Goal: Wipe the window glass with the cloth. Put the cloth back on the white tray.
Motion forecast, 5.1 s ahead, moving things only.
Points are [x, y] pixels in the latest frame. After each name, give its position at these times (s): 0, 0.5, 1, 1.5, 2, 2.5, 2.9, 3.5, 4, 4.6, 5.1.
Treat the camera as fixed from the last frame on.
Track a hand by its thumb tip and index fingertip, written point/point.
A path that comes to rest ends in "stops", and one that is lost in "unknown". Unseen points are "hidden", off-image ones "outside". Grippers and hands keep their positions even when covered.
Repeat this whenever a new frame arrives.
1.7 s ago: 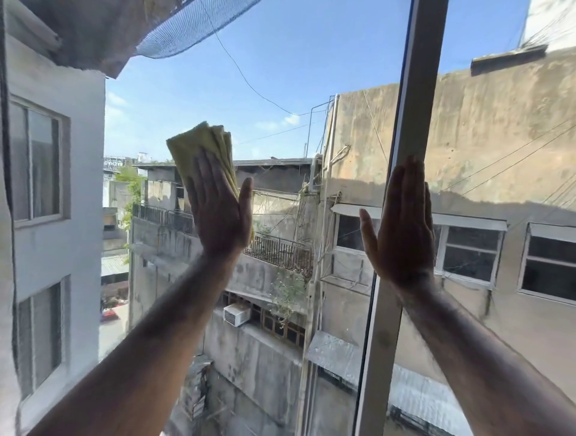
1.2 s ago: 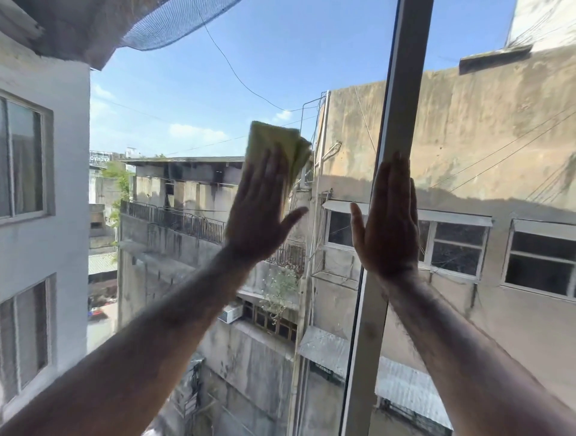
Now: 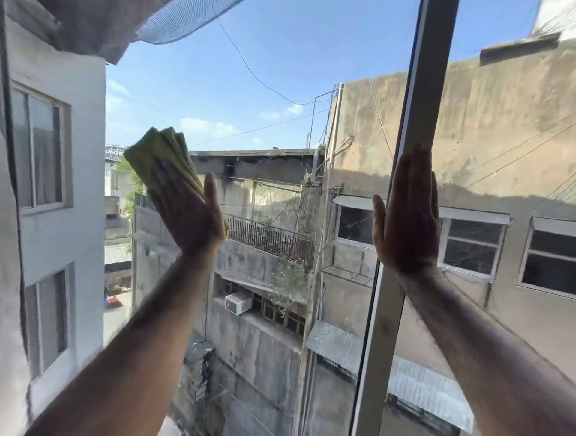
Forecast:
folded green cloth: [173, 178] [190, 181] [214, 180] [195, 174] [271, 212] [269, 215] [272, 230] outside outside outside outside
left hand: [205, 172]/[159, 160] [227, 181]/[185, 162] [251, 183]/[209, 162] [235, 178]/[193, 155] [268, 204]/[273, 183] [265, 191]/[248, 176] [260, 208]/[250, 209] [175, 425]/[188, 408] outside outside outside
right hand: [385, 190]/[417, 155] [384, 191]/[416, 155] [385, 192]/[417, 156] [379, 193]/[417, 155] [376, 195]/[418, 155] [373, 196]/[417, 156] [276, 252]/[323, 192] outside/[256, 434] outside outside outside

